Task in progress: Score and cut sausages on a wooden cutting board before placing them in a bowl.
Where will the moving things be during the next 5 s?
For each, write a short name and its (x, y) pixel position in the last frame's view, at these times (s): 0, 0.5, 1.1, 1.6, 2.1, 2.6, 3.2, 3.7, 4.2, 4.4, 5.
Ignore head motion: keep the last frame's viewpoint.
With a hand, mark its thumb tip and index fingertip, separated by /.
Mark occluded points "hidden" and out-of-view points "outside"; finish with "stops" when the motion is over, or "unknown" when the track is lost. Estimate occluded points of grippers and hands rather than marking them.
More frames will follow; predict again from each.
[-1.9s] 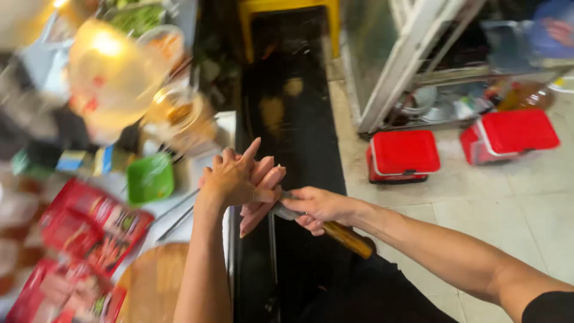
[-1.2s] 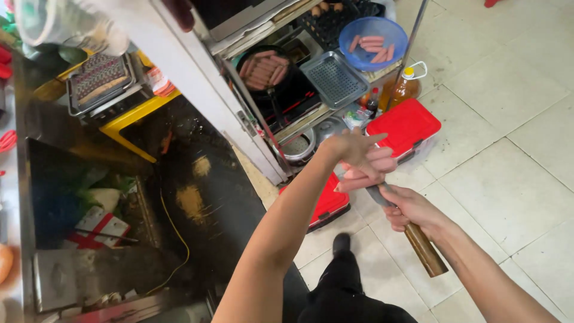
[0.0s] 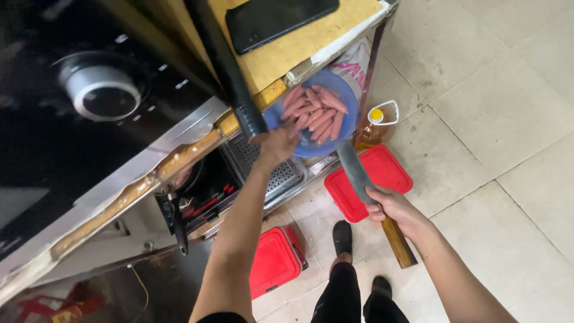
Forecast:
cleaver with wooden handle: (372, 197) (299, 225) outside outside outside outside outside outside outside outside outside
left hand: (299, 139)/(296, 125) (207, 274)/(219, 259) outside outside outside outside outside outside outside outside outside
right hand: (366, 190)/(370, 198) (290, 220)/(295, 220) outside outside outside outside outside outside outside outside outside

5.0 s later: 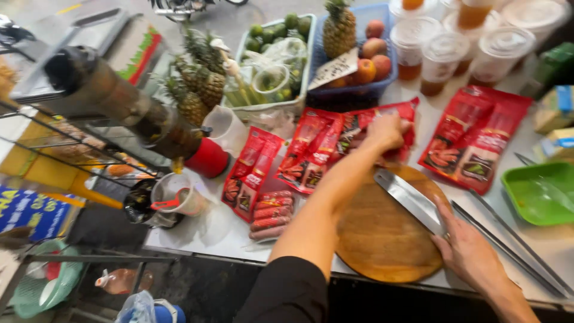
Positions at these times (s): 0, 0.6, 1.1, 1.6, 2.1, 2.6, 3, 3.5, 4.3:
cleaver with wooden handle: (425, 211) (458, 218) (434, 226) (367, 222) (158, 256) (97, 276) (98, 230) (87, 228) (57, 285)
dark rectangular whetstone: outside outside outside outside outside outside (36, 276) (47, 272) (33, 307)
pink sausage: hidden hidden (373, 207) (316, 270) stops
left hand: (410, 130)/(396, 126) (383, 186)/(375, 165) (377, 209)/(341, 175) (328, 220)/(314, 197) outside outside (70, 275)/(45, 277) (71, 258)/(64, 274) (38, 290)/(36, 288)
right hand: (431, 241)/(439, 197) (460, 249)/(475, 208) (436, 244)/(432, 220) (373, 235)/(366, 234) (160, 260)/(167, 263) (96, 277)/(103, 279) (96, 232)/(108, 232) (86, 230)/(99, 228) (59, 285)/(68, 275)

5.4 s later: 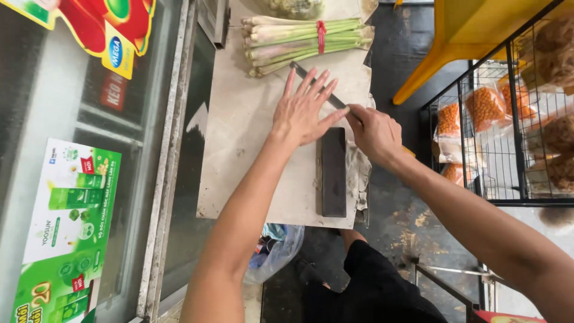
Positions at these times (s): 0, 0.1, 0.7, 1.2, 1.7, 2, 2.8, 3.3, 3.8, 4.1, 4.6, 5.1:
cleaver with wooden handle: (345, 108) (359, 123) (415, 230) (370, 162) (373, 164) (384, 140) outside outside hidden hidden hidden outside
left hand: (345, 112)/(334, 76) (352, 138)/(340, 106) (419, 241)/(406, 196) (367, 190)/(347, 153) (374, 169)/(362, 131) (379, 110)/(375, 76) outside outside outside outside outside outside
right hand: (350, 116)/(348, 109) (373, 138)/(361, 119) (420, 240)/(428, 249) (393, 178)/(371, 160) (380, 175)/(390, 181) (384, 146)/(396, 152) outside outside outside unknown

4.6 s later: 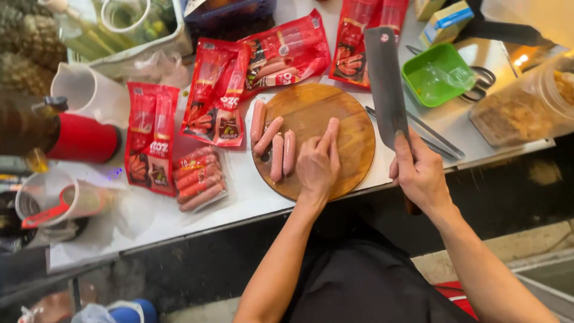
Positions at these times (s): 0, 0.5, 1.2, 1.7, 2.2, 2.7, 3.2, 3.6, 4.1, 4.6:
cleaver with wooden handle: (395, 119) (354, 144) (345, 141) (350, 152) (366, 140) (348, 140) (344, 142) (353, 139) (359, 145) (343, 147)
pink sausage: (329, 135) (331, 131) (327, 127) (329, 126) (328, 125) (326, 131) (325, 129) (323, 122) (341, 109) (341, 109)
pink sausage: (289, 153) (289, 153) (289, 153) (289, 153) (289, 153) (289, 153) (289, 153) (289, 153) (289, 145) (318, 133)
left hand: (334, 139)/(335, 120) (335, 145)/(334, 128) (331, 155)/(331, 144) (331, 155)/(332, 143) (337, 133)/(324, 128) (332, 144)/(329, 136) (329, 152)/(327, 141) (330, 139)/(325, 131) (290, 149)/(288, 128) (323, 141)/(321, 138)
right hand: (395, 139)/(395, 118) (363, 159)/(359, 146) (354, 156)/(350, 142) (359, 167)/(354, 151) (373, 156)/(370, 141) (356, 154)/(351, 140) (352, 158)/(347, 142) (360, 158)/(356, 143) (367, 160)/(362, 147) (352, 162)/(348, 146)

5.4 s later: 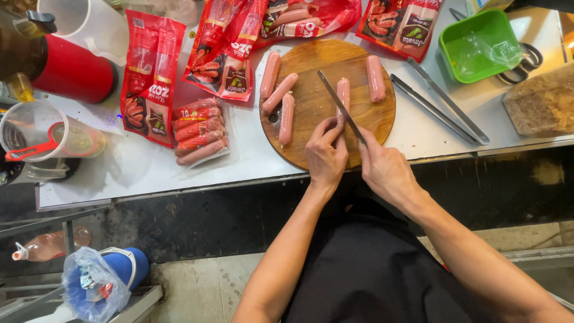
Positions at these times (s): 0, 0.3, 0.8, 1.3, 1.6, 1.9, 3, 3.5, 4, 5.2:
cleaver with wooden handle: (354, 128) (374, 124) (367, 126) (354, 123) (351, 128) (368, 118) (369, 131) (356, 124) (358, 134) (357, 125)
pink sausage: (343, 100) (343, 102) (340, 107) (336, 105) (338, 105) (345, 100) (350, 82) stops
pink sausage: (286, 118) (286, 118) (286, 118) (286, 118) (286, 118) (286, 118) (338, 109) (338, 112) (340, 104) (331, 109)
left hand: (341, 131)/(343, 116) (351, 121)/(349, 106) (344, 115)/(341, 108) (339, 131)/(338, 121) (339, 130)/(338, 120) (346, 114)/(343, 108) (348, 122)/(343, 105) (344, 136)/(343, 126) (340, 140)/(342, 124) (335, 122)/(335, 112)
right hand: (364, 148)/(361, 127) (381, 143)/(379, 127) (373, 143)/(371, 124) (359, 140)/(357, 121) (360, 147)/(357, 127) (374, 141)/(372, 125) (373, 146)/(370, 133) (363, 142)/(362, 123) (364, 150)/(361, 130) (363, 144)/(362, 126)

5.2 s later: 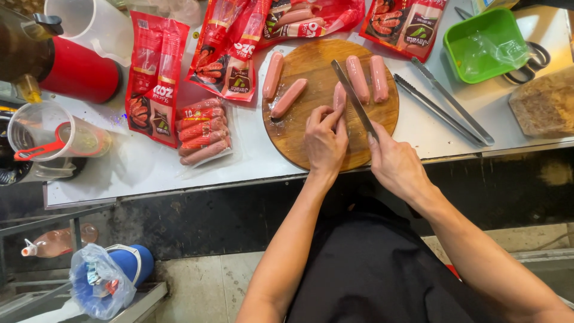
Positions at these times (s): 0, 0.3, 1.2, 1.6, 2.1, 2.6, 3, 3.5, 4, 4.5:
cleaver with wooden handle: (365, 120) (357, 112) (354, 131) (366, 114) (361, 127) (354, 128) (347, 127) (343, 133) (363, 127) (349, 128)
pink sausage: (339, 103) (340, 98) (340, 99) (339, 86) (346, 79) stops
pink sausage: (289, 98) (289, 98) (289, 98) (289, 98) (301, 95) (326, 109) (320, 109) (325, 105) (321, 106) (324, 113)
left hand: (343, 116)/(342, 106) (342, 122)/(341, 114) (337, 131)/(338, 120) (343, 114)/(345, 100) (308, 103)/(309, 88) (331, 118)/(331, 108) (329, 134)/(329, 122) (329, 138)/(330, 124) (331, 120)/(322, 117) (331, 127)/(330, 119)
right hand: (371, 139)/(370, 121) (363, 132)/(363, 117) (359, 149)/(358, 131) (371, 138)/(371, 123) (367, 145)/(365, 126) (360, 144)/(357, 125) (354, 145)/(351, 126) (352, 151)/(349, 132) (370, 146)/(368, 131) (355, 146)/(353, 127)

